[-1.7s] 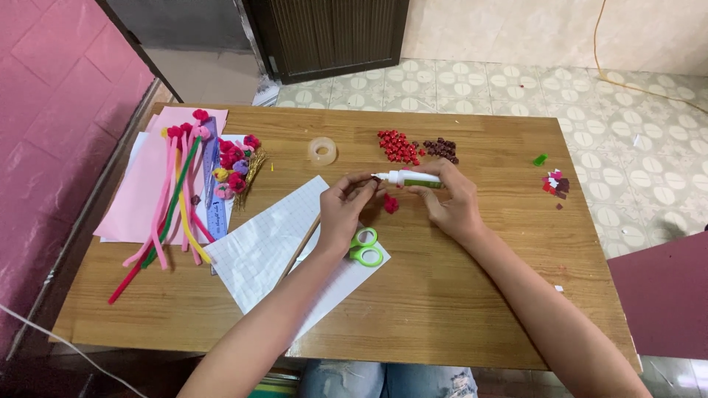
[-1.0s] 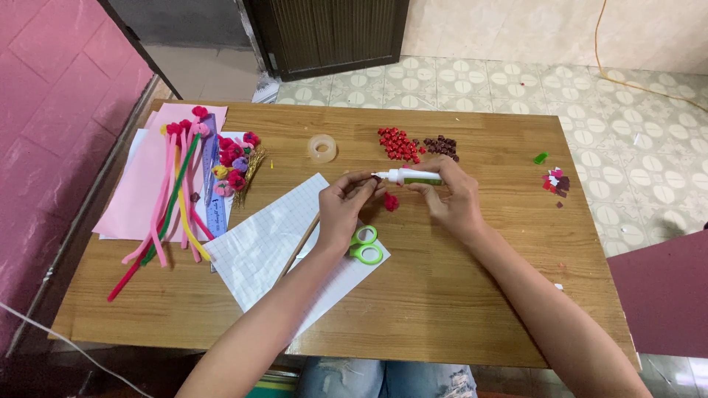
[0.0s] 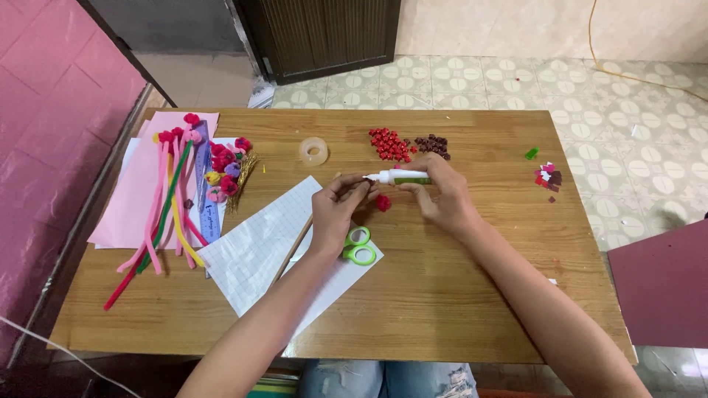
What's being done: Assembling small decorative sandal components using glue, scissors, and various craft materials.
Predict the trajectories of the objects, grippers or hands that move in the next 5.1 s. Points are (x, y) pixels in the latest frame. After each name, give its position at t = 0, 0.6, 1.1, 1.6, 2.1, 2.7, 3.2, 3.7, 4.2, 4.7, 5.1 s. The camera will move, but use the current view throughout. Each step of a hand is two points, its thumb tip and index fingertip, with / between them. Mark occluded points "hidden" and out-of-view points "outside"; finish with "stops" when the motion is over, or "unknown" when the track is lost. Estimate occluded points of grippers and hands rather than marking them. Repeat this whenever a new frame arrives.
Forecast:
white glue bottle with green label: (403, 177) (403, 176) (406, 175) (405, 175) (405, 174) (405, 174) (398, 182) (403, 180) (469, 129) (491, 131) (491, 133)
right hand: (400, 183)/(404, 171) (401, 181)/(405, 171) (402, 180)/(406, 169) (400, 179)/(405, 168) (401, 178)/(405, 165) (406, 182)/(402, 172) (404, 200)/(390, 198) (413, 193)/(397, 192) (477, 133)/(483, 129) (487, 140)/(508, 126) (478, 137)/(533, 110)

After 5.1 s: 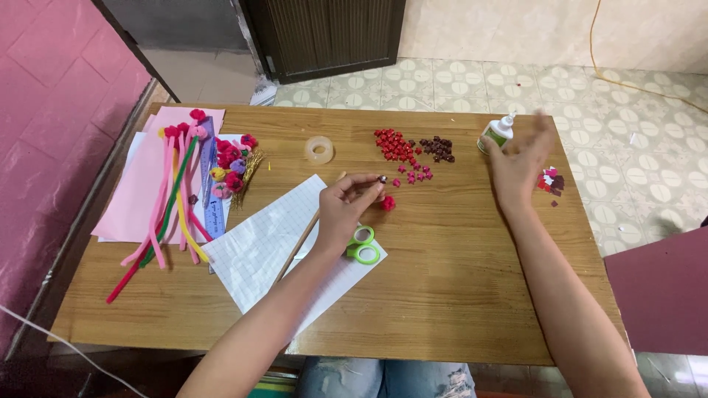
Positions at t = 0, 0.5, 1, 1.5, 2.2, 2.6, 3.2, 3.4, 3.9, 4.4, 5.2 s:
small dark bead: (382, 179) (390, 182) (409, 167) (416, 162) (400, 185) hidden hidden hidden hidden hidden hidden
red pipe-cleaner flower: (388, 202) (388, 202) (388, 202) (391, 204) (389, 187) (390, 192) stops
left hand: (380, 188)/(377, 176) (389, 191)/(387, 179) (377, 191)/(379, 189) (389, 207)/(393, 197) (387, 188)/(392, 173) (389, 193)/(395, 180) (385, 190)/(391, 178) (386, 191)/(394, 176) (384, 193)/(391, 182) stops
right hand: (484, 140)/(539, 115) (393, 190)/(395, 171) (407, 177)/(410, 164) (415, 171)/(421, 155) (397, 190)/(396, 179) (396, 195)/(396, 189) (396, 195)/(398, 178) (395, 195)/(397, 177) (393, 200)/(397, 182) (403, 181)/(396, 179) (401, 182)/(392, 178)

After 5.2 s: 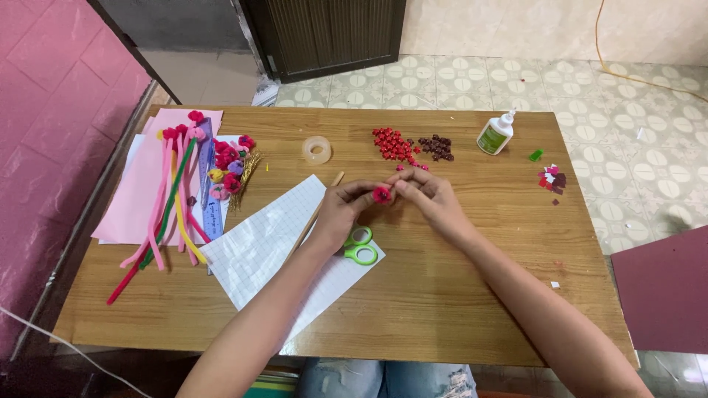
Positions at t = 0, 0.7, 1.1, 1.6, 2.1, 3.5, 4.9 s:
red pipe-cleaner flower: (382, 193) (384, 191) (388, 188) (344, 165) (203, 170) hidden hidden
left hand: (381, 194)/(386, 182) (381, 195)/(382, 185) (384, 191)/(380, 188) (342, 167)/(351, 165) (193, 176)/(197, 168) (239, 179)/(230, 167) (181, 245)/(171, 235)
right hand: (396, 182)/(387, 178) (383, 200)/(382, 179) (386, 197)/(389, 183) (389, 195)/(387, 175) (383, 203)/(379, 184) (369, 219)/(363, 214) (263, 213)/(256, 204)

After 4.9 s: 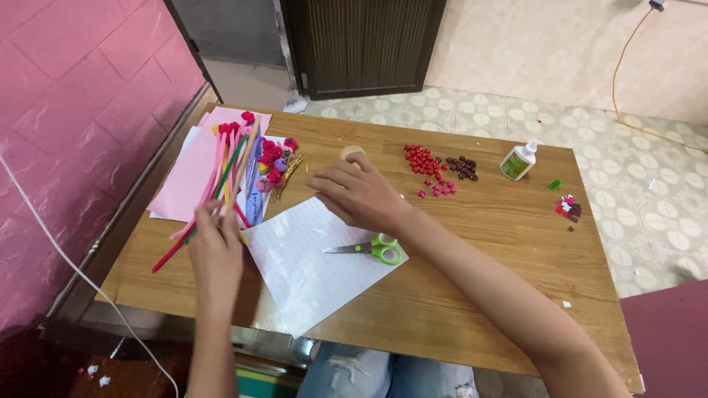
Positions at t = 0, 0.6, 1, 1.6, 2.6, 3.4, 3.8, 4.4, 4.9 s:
wooden stick: (240, 171) (240, 171) (248, 158) (249, 145) (231, 178) stops
green-handled scissors: (367, 249) (367, 249) (367, 249) (367, 249) (366, 247) (365, 234) (448, 171) (443, 189) (430, 197)
white grid paper sheet: (319, 258) (319, 258) (319, 258) (319, 258) (319, 258) (315, 241) (283, 162) (360, 140) (356, 144)
left hand: (232, 216)/(224, 206) (233, 198)/(226, 197) (293, 191)/(214, 154) (276, 175)/(222, 142) (249, 230)/(226, 255) (300, 258)/(270, 255) (243, 199)/(231, 193) (311, 154)/(309, 151) (312, 155)/(307, 150)
right hand: (313, 194)/(309, 185) (362, 215)/(358, 212) (364, 226)/(359, 221) (369, 228)/(365, 223) (384, 243)/(376, 236) (382, 247)/(384, 239) (442, 193)/(435, 188) (447, 208)/(436, 208) (430, 214)/(422, 210)

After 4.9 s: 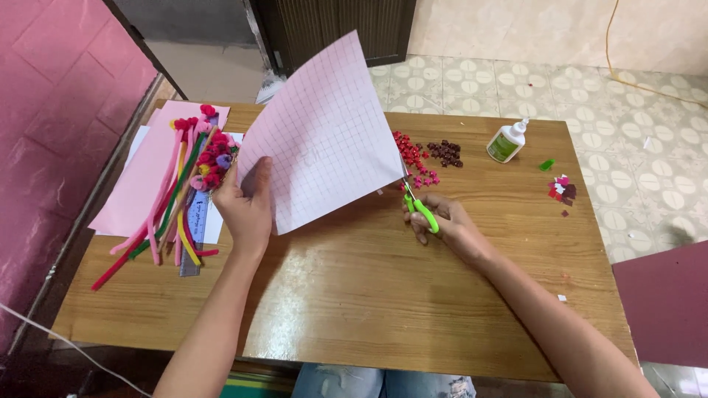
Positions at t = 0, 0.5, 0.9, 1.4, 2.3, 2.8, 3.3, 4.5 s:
white grid paper sheet: (322, 140) (323, 138) (323, 139) (321, 137) (320, 135) (321, 135) (336, 147) (338, 149)
left hand: (269, 161)/(264, 154) (267, 160)/(260, 150) (268, 163)/(262, 151) (268, 161)/(263, 154) (266, 160)/(261, 152) (267, 161)/(261, 153) (283, 163)/(273, 153) (287, 164)/(279, 155)

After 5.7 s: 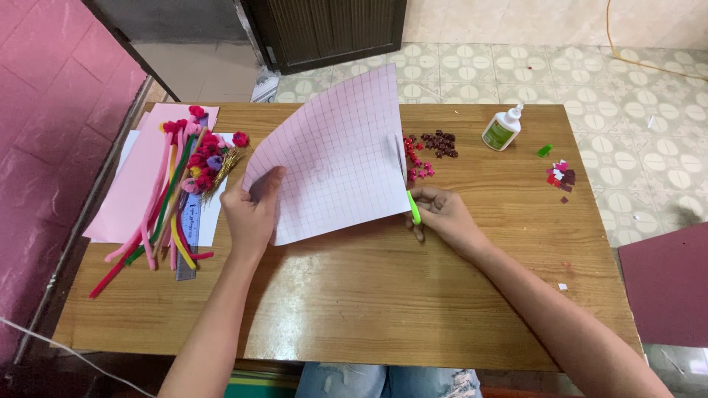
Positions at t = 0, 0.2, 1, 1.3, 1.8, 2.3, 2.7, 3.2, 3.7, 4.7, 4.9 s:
green-handled scissors: (407, 186) (408, 186) (409, 184) (409, 184) (409, 184) (415, 184) (415, 185) (416, 183) (416, 183) (422, 180) (422, 180)
white grid paper sheet: (334, 160) (336, 164) (337, 162) (337, 161) (338, 161) (348, 175) (348, 175) (349, 175) (349, 175) (356, 190) (355, 190)
left hand: (287, 172)/(280, 171) (287, 175)/(282, 176) (287, 172)/(284, 174) (289, 174)/(285, 178) (289, 175)/(286, 175) (300, 183)/(294, 182) (301, 184)/(295, 178) (300, 186)/(295, 177) (300, 185)/(296, 177) (310, 190)/(305, 183) (309, 187)/(305, 182)
right hand: (405, 210)/(400, 199) (410, 210)/(402, 192) (408, 205)/(403, 196) (408, 205)/(403, 197) (409, 205)/(404, 198) (409, 200)/(403, 186) (411, 200)/(405, 186) (410, 197)/(406, 193) (410, 197)/(406, 192) (412, 194)/(406, 180) (412, 194)/(407, 182)

